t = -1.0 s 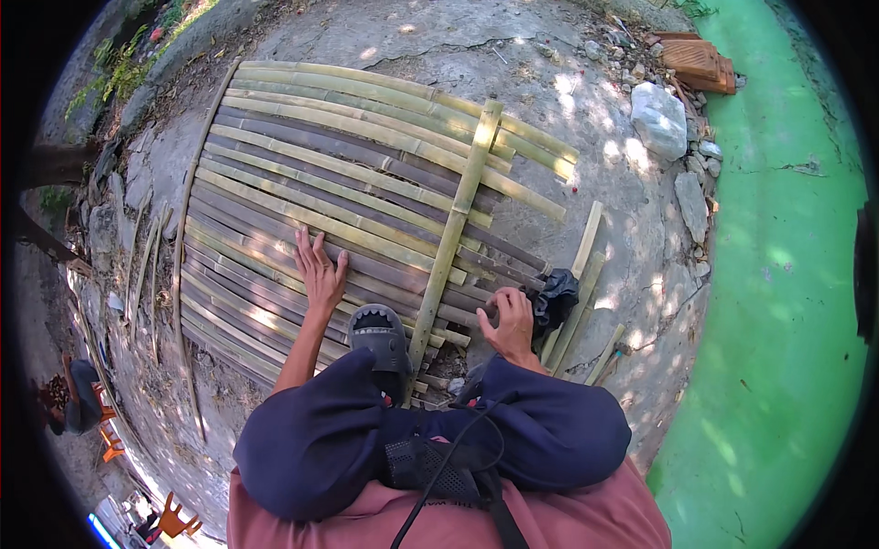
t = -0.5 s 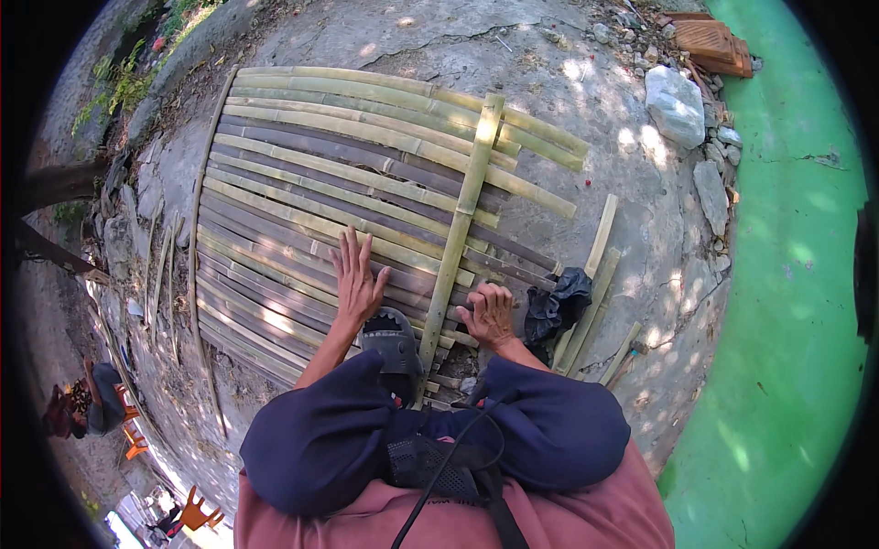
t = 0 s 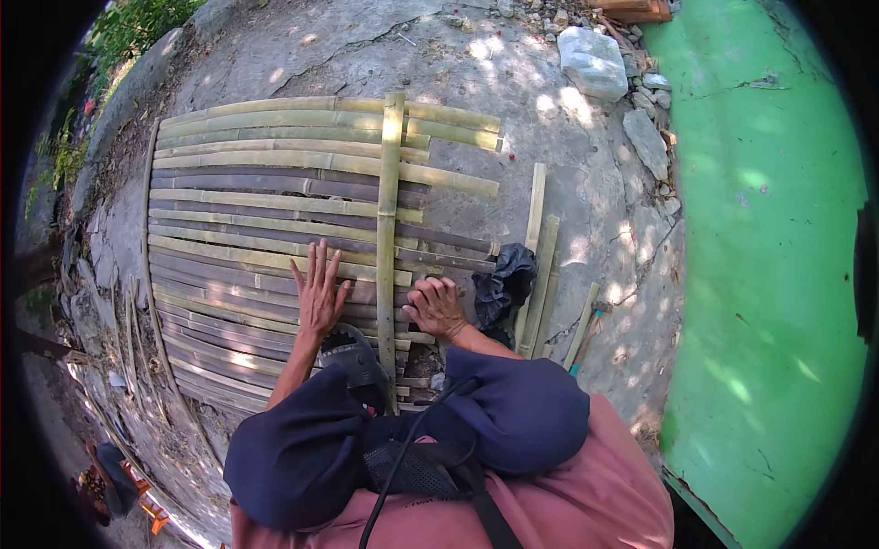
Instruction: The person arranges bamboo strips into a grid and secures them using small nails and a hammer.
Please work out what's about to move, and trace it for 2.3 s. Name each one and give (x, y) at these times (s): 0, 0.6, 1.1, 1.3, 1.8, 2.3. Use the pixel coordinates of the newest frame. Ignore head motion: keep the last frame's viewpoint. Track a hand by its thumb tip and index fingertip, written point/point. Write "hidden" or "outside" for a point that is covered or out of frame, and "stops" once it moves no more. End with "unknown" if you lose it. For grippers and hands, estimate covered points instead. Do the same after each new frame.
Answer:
left hand: (347, 279)/(336, 247) (342, 272)/(319, 235) (358, 288)/(353, 267) (379, 304)/(375, 287) stops
right hand: (407, 307)/(412, 296) (521, 299)/(517, 292) (507, 279)/(511, 277) (511, 270)/(513, 267) (513, 272)/(514, 271) (523, 283)/(519, 277)

